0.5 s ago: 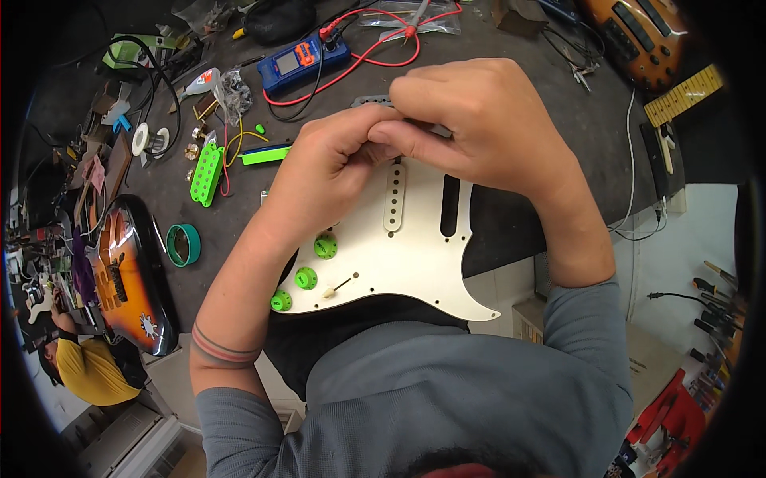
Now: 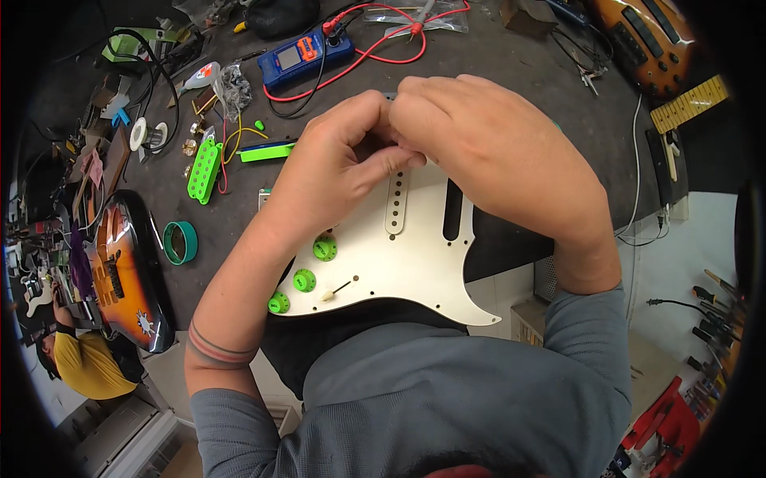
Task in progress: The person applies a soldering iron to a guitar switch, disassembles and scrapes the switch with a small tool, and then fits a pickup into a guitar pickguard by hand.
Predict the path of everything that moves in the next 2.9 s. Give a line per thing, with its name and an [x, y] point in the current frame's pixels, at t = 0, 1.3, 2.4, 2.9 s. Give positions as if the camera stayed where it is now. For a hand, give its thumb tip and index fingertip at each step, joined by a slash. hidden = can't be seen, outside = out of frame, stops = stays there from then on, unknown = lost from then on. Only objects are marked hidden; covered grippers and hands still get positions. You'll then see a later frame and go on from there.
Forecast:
right hand: [429, 155]/[423, 138] [415, 144]/[432, 130] [423, 141]/[416, 127] [419, 121]/[418, 125]

